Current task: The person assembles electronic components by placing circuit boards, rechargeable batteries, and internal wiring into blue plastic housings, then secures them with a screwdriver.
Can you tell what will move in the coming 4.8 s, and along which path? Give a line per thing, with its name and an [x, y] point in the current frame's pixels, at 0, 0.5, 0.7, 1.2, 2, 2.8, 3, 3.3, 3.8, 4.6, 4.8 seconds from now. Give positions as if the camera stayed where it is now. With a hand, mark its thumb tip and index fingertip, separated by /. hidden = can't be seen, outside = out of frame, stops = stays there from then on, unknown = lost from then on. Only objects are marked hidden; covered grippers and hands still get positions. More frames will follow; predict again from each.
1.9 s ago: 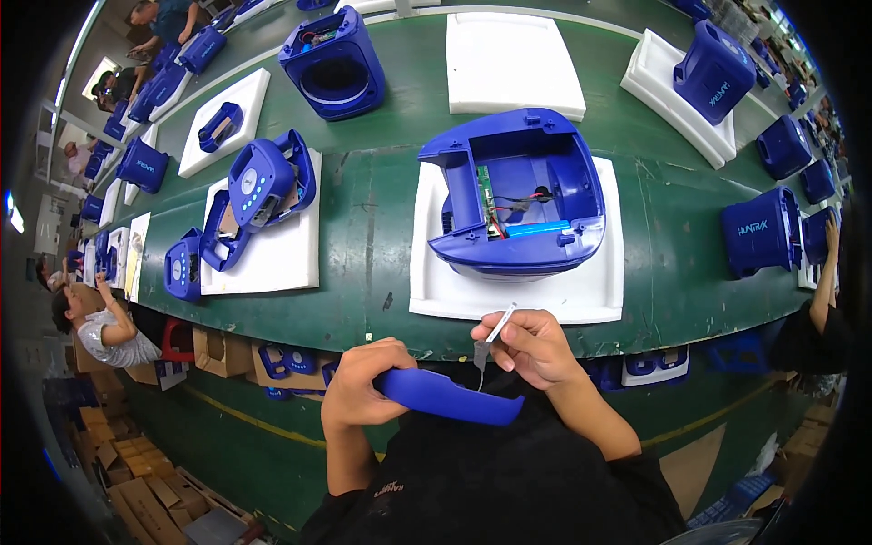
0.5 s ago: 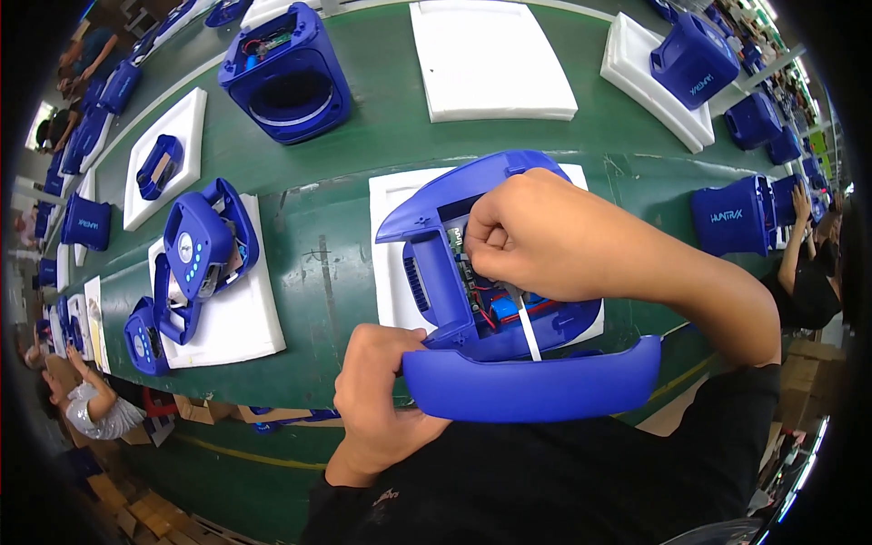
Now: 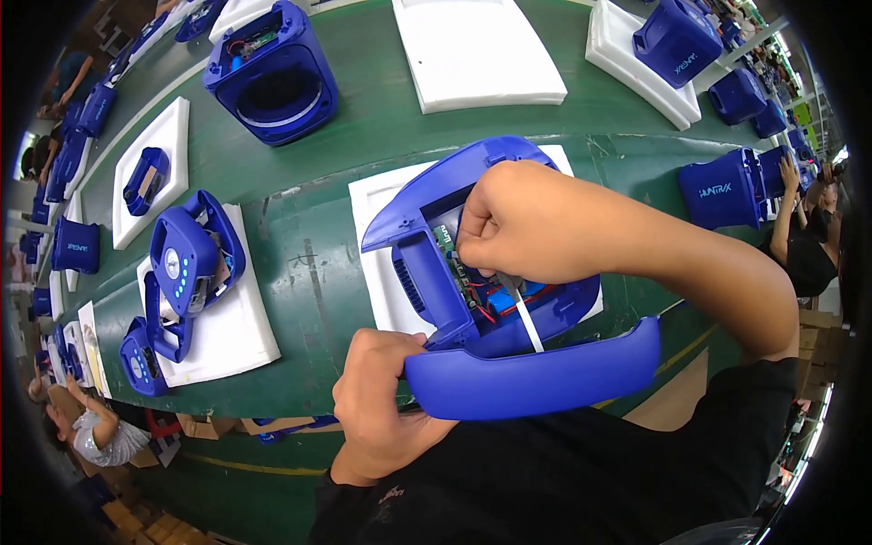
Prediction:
blue top cover with buttons: [531, 377] [524, 360] [523, 363] [523, 362] [522, 357] [519, 350] [520, 353] stops
left hand: [466, 369]/[422, 352] [465, 368]/[416, 346] [468, 369]/[416, 350] [470, 366]/[417, 348] [473, 365]/[415, 344] [473, 357]/[415, 342] [472, 354]/[417, 343] [471, 355]/[418, 344] [478, 359]/[422, 341] [479, 358]/[419, 338] [477, 351]/[419, 334]
right hand: [476, 252]/[488, 258] [478, 248]/[488, 252] [481, 249]/[490, 255] [484, 249]/[492, 254] [479, 243]/[485, 250] [464, 246]/[487, 249] [461, 247]/[485, 248] [478, 242]/[494, 246] [482, 242]/[500, 243] [476, 241]/[493, 246] [488, 237]/[502, 234]

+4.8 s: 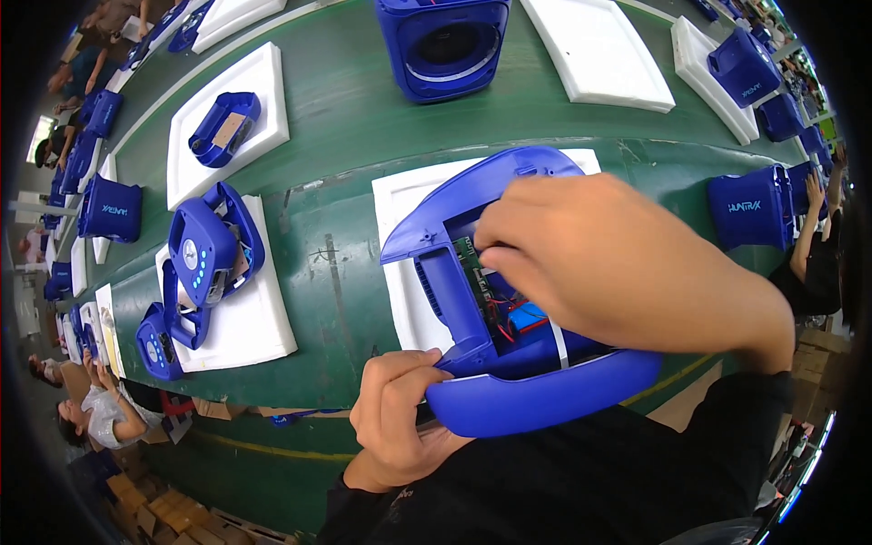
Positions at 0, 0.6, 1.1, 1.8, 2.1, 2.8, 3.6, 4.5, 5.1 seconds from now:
blue speaker housing: [499, 259] [499, 259] [484, 294] [465, 292] [436, 254] [435, 249] [628, 25] [639, 23] [671, 19]
blue top cover with buttons: [545, 395] [513, 309] [468, 246] [444, 237] [341, 275] [387, 301] outside outside [616, 10]
left hand: [495, 383]/[437, 367] [434, 339]/[379, 284] [380, 242]/[359, 219] [361, 237]/[349, 211] [287, 271]/[292, 256] [314, 303]/[308, 283] [420, 241]/[405, 218] [408, 246]/[396, 221] [396, 247]/[386, 222]
right hand: [520, 272]/[535, 266] [617, 340]/[622, 260] [576, 232]/[557, 174] [532, 224]/[522, 165] [386, 388]/[432, 219] [448, 362]/[484, 242] outside [648, 0]/outside [618, 33]/[645, 1]

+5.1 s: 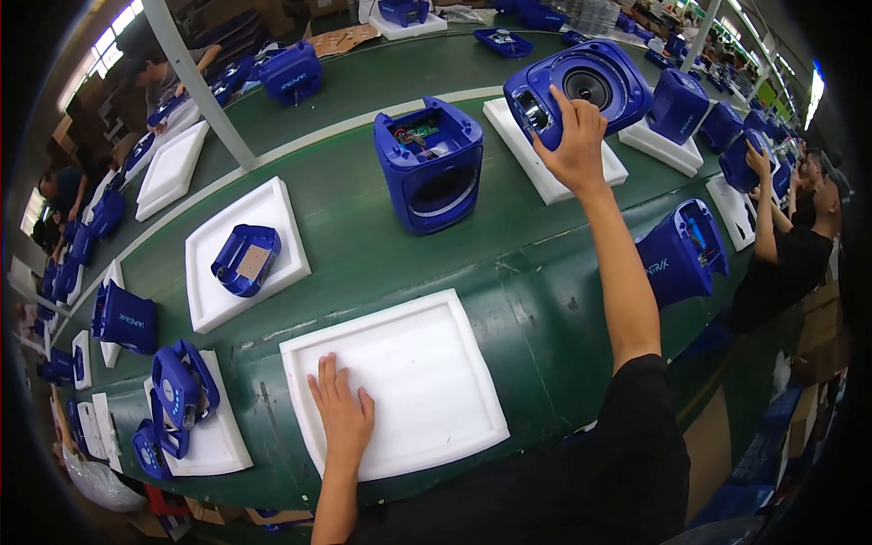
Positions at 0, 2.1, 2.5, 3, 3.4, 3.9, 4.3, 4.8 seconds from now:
blue speaker housing: [589, 93] [601, 131] stops
blue top cover with buttons: [531, 109] [612, 96] stops
blue speaker housing: [429, 165] [355, 307] [347, 421] [340, 423] [340, 423] [344, 426] [356, 424] [337, 428]
blue top cover with buttons: [247, 260] [248, 252] [174, 444] outside outside [324, 530] [321, 519] [304, 511]
left hand: [360, 393]/[347, 371] [235, 279]/[225, 260] [173, 478]/[154, 461] outside outside [307, 521]/[308, 521] [302, 509]/[302, 510] [275, 498]/[282, 499]
right hand: [539, 133]/[553, 86] [391, 378]/[374, 332] [401, 493]/[374, 469] [348, 528]/[339, 523] [379, 534]/[366, 526] [346, 391]/[312, 349] [365, 390]/[339, 353] [377, 429]/[289, 375]

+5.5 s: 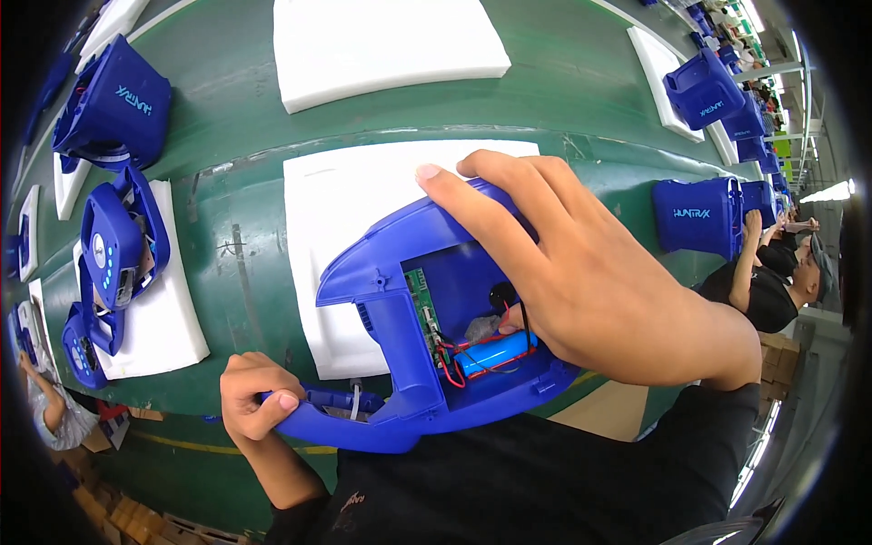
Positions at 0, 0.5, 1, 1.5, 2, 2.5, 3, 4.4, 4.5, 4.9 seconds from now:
blue speaker housing: [452, 311] [452, 300] [445, 291] [445, 291] [443, 294] [439, 295] [440, 289] [435, 280] [432, 281] [430, 286]
blue top cover with buttons: [341, 422] [313, 442] [184, 337] [247, 282] [281, 283] [276, 288] [276, 284] [227, 294] stops
left hand: [294, 397]/[296, 395] [235, 390]/[259, 398] [132, 413]/[142, 385] [288, 326]/[263, 320] [358, 423]/[288, 356] [409, 431]/[379, 396] [391, 399]/[370, 378] [400, 277]/[448, 228] [400, 276]/[448, 228] [203, 308]/[203, 297]
right hand: [533, 266]/[439, 178] [539, 292]/[471, 171] [593, 294]/[578, 264] [540, 399]/[590, 287] [549, 379]/[548, 252] [554, 374]/[548, 257] [556, 347]/[554, 228] [527, 354]/[521, 316] [525, 359]/[519, 318] [536, 362]/[524, 315]

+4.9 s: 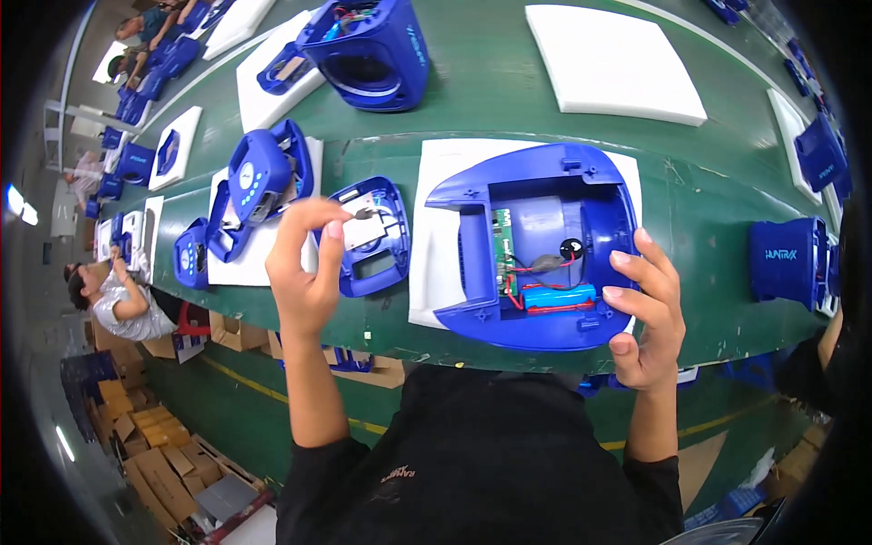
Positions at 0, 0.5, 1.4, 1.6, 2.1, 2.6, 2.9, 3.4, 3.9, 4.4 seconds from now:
blue top cover with buttons: [365, 236] [365, 236] [365, 236] [355, 237] [349, 387] [399, 427] [396, 424] [398, 443] [435, 444] [481, 434]
left hand: [340, 227]/[343, 219] [398, 197]/[408, 169] [368, 278]/[370, 259] [377, 290]/[377, 269] [353, 425]/[324, 388] [416, 462]/[411, 443] [406, 458]/[400, 436] [392, 470]/[387, 437] [405, 457]/[406, 426] [436, 445]/[422, 402]
right hand: [609, 335]/[607, 291] [611, 162]/[589, 142] [712, 217]/[683, 204] [732, 247]/[708, 246] [478, 381]/[463, 353] [400, 378]/[395, 340] [404, 352]/[385, 334] [422, 369]/[406, 345] [471, 384]/[469, 373] [589, 330]/[566, 335]

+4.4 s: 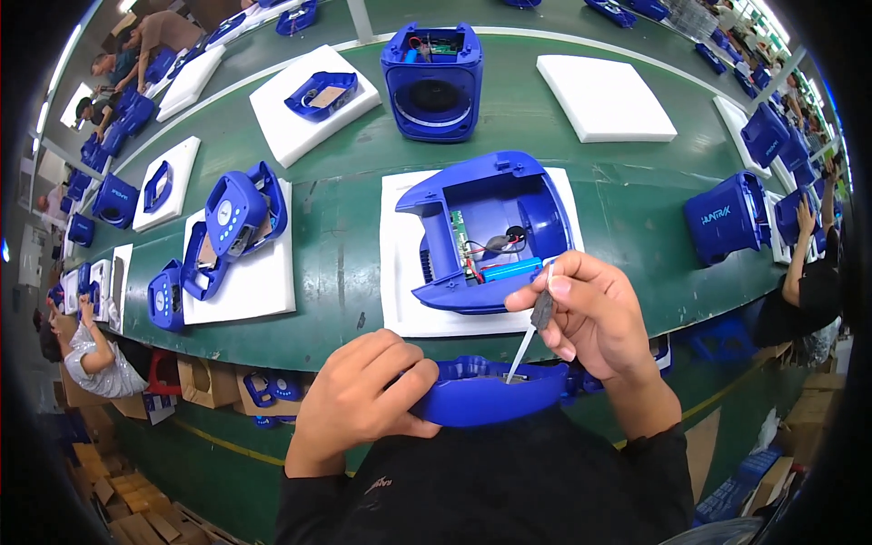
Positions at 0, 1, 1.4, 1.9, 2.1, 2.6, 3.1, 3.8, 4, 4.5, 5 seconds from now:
blue top cover with buttons: [488, 392] [510, 295] stops
left hand: [446, 422]/[428, 374] [471, 339]/[446, 276] [474, 340]/[445, 275] [468, 339]/[444, 274] [469, 336]/[446, 272] stops
right hand: [557, 276]/[540, 285] [481, 230]/[494, 241] [476, 235]/[487, 250] [477, 241]/[485, 251] [481, 229]/[487, 236] [485, 238]/[495, 243] [481, 236]/[489, 243] [477, 233]/[490, 241] [475, 232]/[492, 240] [479, 234]/[495, 243] [484, 221]/[495, 228]

